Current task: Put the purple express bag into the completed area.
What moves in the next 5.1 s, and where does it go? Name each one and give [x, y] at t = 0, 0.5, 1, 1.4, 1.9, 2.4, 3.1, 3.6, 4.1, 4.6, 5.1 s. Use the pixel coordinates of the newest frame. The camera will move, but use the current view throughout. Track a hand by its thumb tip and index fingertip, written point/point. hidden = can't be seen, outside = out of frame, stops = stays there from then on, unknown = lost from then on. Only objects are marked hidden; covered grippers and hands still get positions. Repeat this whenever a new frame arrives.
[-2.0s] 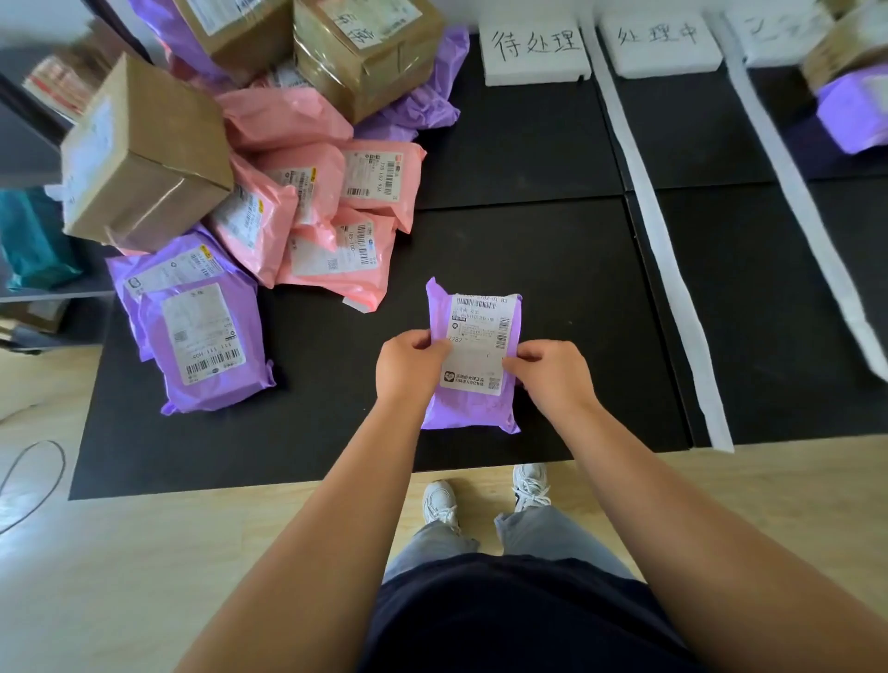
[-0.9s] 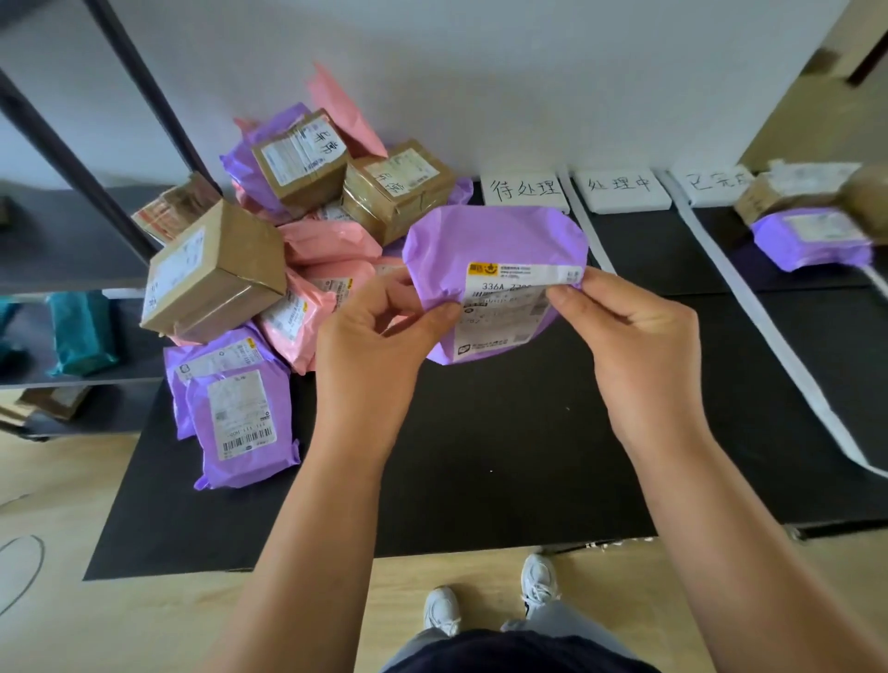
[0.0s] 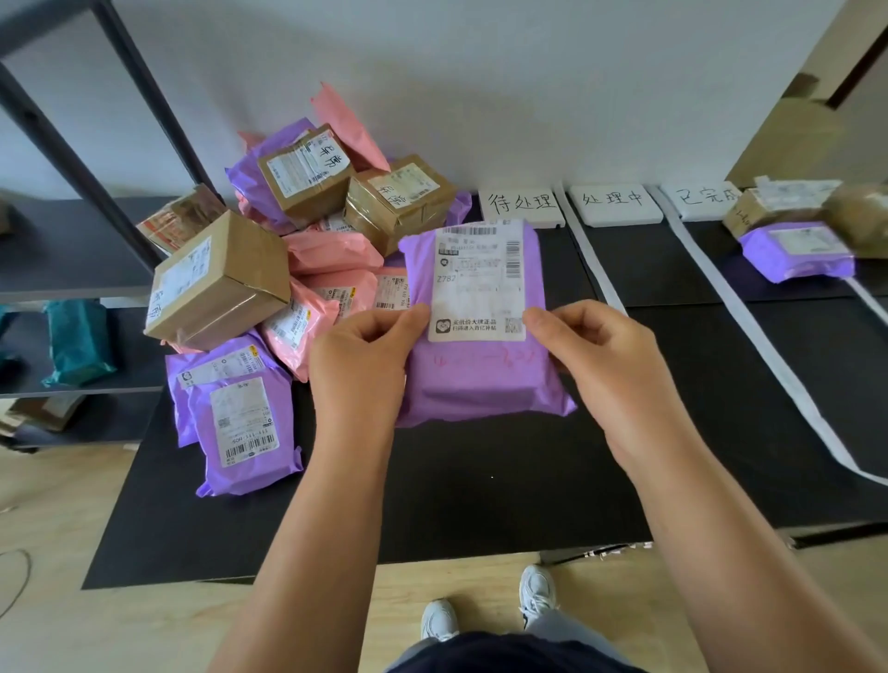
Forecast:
purple express bag: [479, 319] [488, 338] [635, 363] [853, 455] outside outside [790, 312] [783, 312] [797, 298] stops
left hand: [423, 301]/[427, 318] [436, 323]/[436, 338] [646, 347]/[654, 356] outside outside outside [841, 287]/[828, 284] [846, 299]/[825, 284] [854, 304]/[824, 280] [747, 433]/[708, 404] [563, 458]/[531, 426]
right hand: [528, 316]/[533, 333] [540, 351]/[550, 366] [805, 374]/[824, 329] outside outside outside outside outside outside [806, 419]/[790, 384] [623, 432]/[605, 397]

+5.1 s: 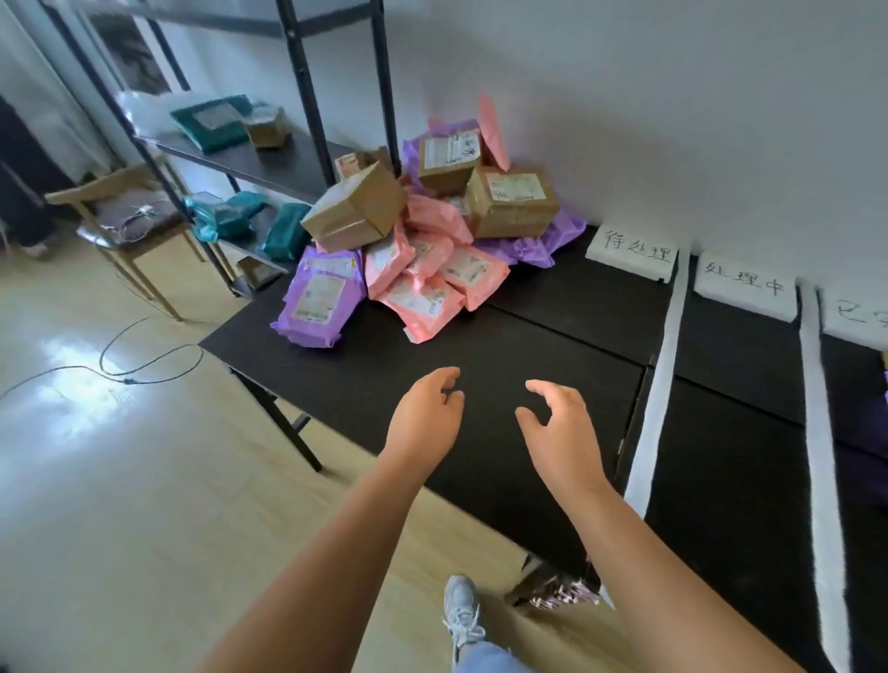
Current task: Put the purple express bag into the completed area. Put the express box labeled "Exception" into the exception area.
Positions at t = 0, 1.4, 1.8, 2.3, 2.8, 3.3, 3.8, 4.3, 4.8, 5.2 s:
cardboard box with Exception label: [354, 208] [346, 200] [350, 203] [364, 181] [462, 268] [473, 360] stops
left hand: [455, 388]/[453, 361] [299, 199]/[294, 201] [309, 202]/[307, 205] [319, 185]/[317, 185] [406, 263]/[402, 253] [434, 358]/[415, 360] [436, 334]/[437, 304] [438, 361]/[423, 349] [444, 361]/[447, 343] [444, 361]/[439, 329]
right hand: [521, 405]/[528, 376] [342, 184]/[366, 177] [349, 189]/[371, 182] [377, 178]/[399, 166] [478, 282]/[516, 265] [499, 357]/[542, 345] [477, 374]/[501, 374] [484, 369]/[517, 350] [487, 372]/[510, 359] [487, 371]/[518, 362]

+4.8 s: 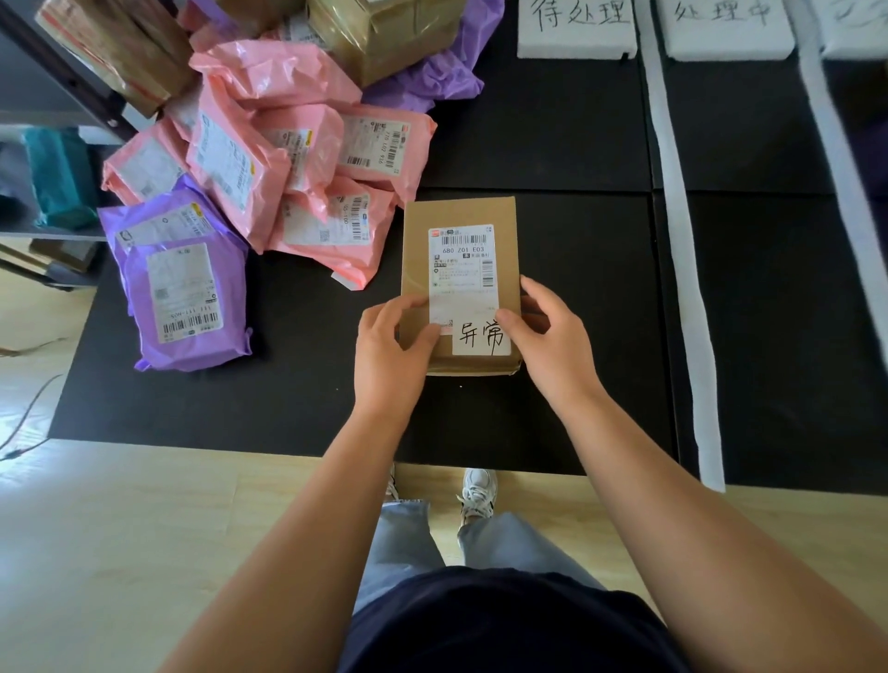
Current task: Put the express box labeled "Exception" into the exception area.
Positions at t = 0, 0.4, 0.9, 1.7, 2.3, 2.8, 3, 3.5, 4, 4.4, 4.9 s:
cardboard box with Exception label: [461, 284] [461, 285] [463, 286] [482, 311] [473, 286] [466, 246] [467, 227] [408, 161] [410, 147] [460, 174] [790, 385]
left hand: [436, 323]/[426, 293] [434, 322]/[403, 276] [434, 324]/[401, 293] [419, 239]/[412, 276] [426, 305]/[428, 288] [415, 256]/[412, 258] [414, 238]/[412, 235] [342, 175]/[345, 153] [335, 155]/[349, 132] [375, 221]/[386, 122] [727, 342]/[708, 264]
right hand: [499, 311]/[517, 275] [500, 310]/[527, 273] [499, 312]/[510, 302] [561, 234]/[540, 287] [550, 267]/[533, 262] [559, 253]/[540, 232] [565, 228]/[549, 212] [515, 180]/[504, 133] [517, 183]/[530, 103] [509, 239]/[569, 179] [853, 444]/outside

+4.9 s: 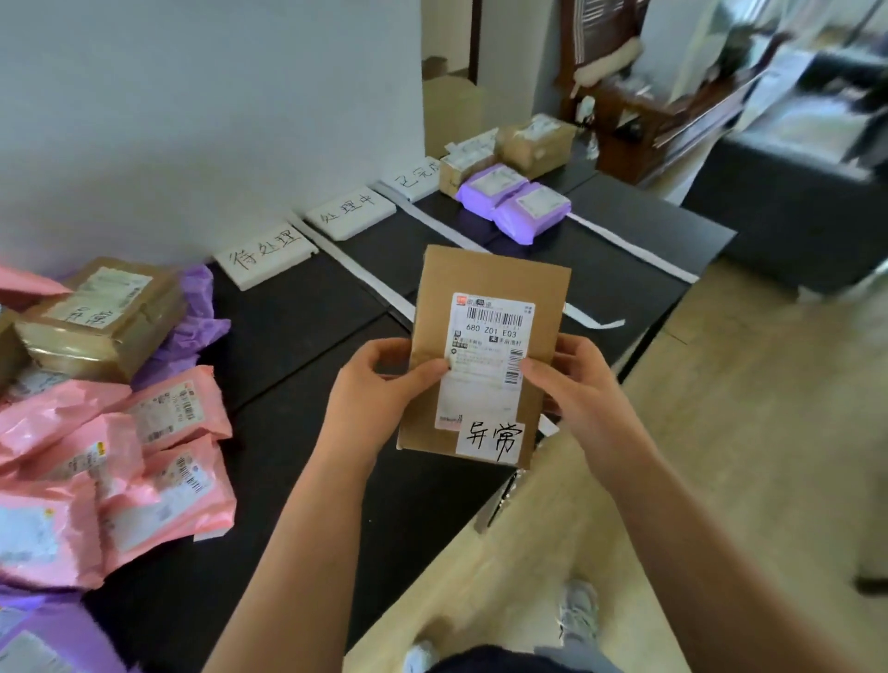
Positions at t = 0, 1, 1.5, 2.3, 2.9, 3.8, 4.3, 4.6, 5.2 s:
cardboard box with Exception label: [483, 357] [751, 256] [723, 187] [640, 183] [638, 185] [585, 157] stops
left hand: [444, 360]/[415, 335] [734, 250]/[717, 239] [709, 171]/[687, 169] [630, 174]/[611, 173] [654, 191]/[637, 205] [582, 170]/[565, 165] [590, 168]/[572, 161] [602, 165]/[575, 156] [593, 225]/[557, 213]
right hand: [518, 360]/[536, 339] [797, 246]/[794, 248] [756, 177]/[753, 184] [669, 182]/[663, 188] [658, 157]/[652, 151] [621, 149]/[614, 142] [622, 146]/[614, 135] [628, 132]/[618, 118] [613, 199]/[597, 182]

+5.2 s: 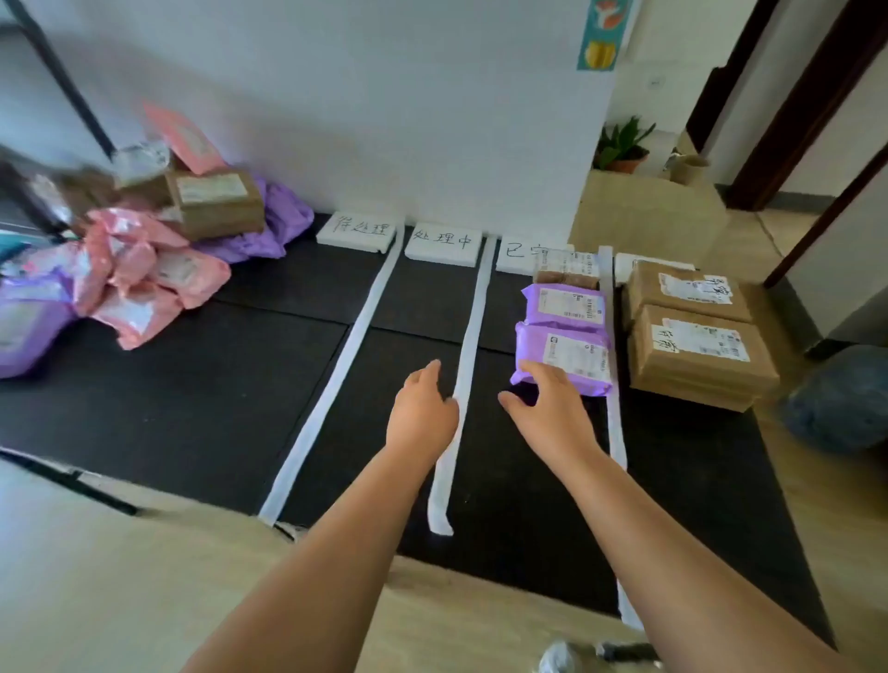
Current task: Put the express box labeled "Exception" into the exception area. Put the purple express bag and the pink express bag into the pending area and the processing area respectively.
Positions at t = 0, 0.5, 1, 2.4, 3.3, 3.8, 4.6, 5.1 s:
purple express bag: [19, 333] [19, 333] [19, 333] [19, 333] [9, 340] [23, 286] [59, 287] [87, 283]
left hand: [449, 394]/[430, 350] [148, 437]/[146, 400] [77, 330]/[75, 303] outside outside outside outside/[12, 226] [26, 236]/[40, 236]
right hand: [501, 390]/[519, 361] [223, 416]/[249, 376] [144, 308]/[166, 282] outside/[28, 316] outside/[6, 350] outside/[21, 292] [34, 255]/[30, 256] [56, 232]/[74, 200]

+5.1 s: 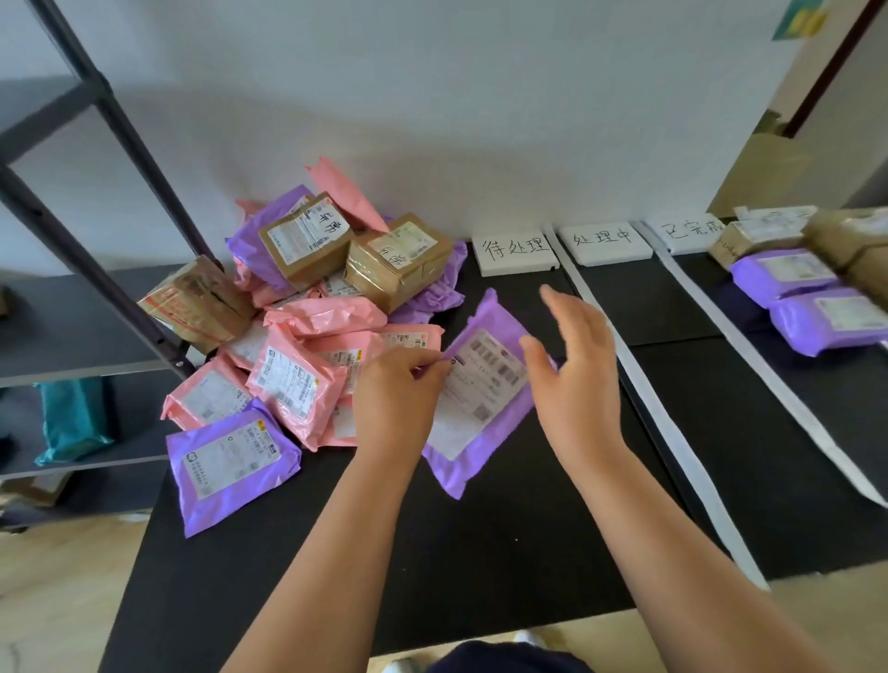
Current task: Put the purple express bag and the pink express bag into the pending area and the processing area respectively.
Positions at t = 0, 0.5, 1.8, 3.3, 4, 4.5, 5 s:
purple express bag: [476, 393] [499, 352] [527, 354] [516, 349] [603, 393] [577, 344] [560, 292]
left hand: [441, 357]/[445, 351] [454, 343]/[450, 351] [470, 293]/[472, 307] [459, 328]/[457, 337] [566, 356]/[572, 359] [524, 323]/[508, 294] [527, 318]/[513, 310]
right hand: [528, 337]/[544, 289] [548, 337]/[541, 342] [580, 268]/[572, 306] [567, 327]/[560, 337] [650, 358]/[645, 333] [641, 335]/[638, 335] [604, 290]/[602, 290]

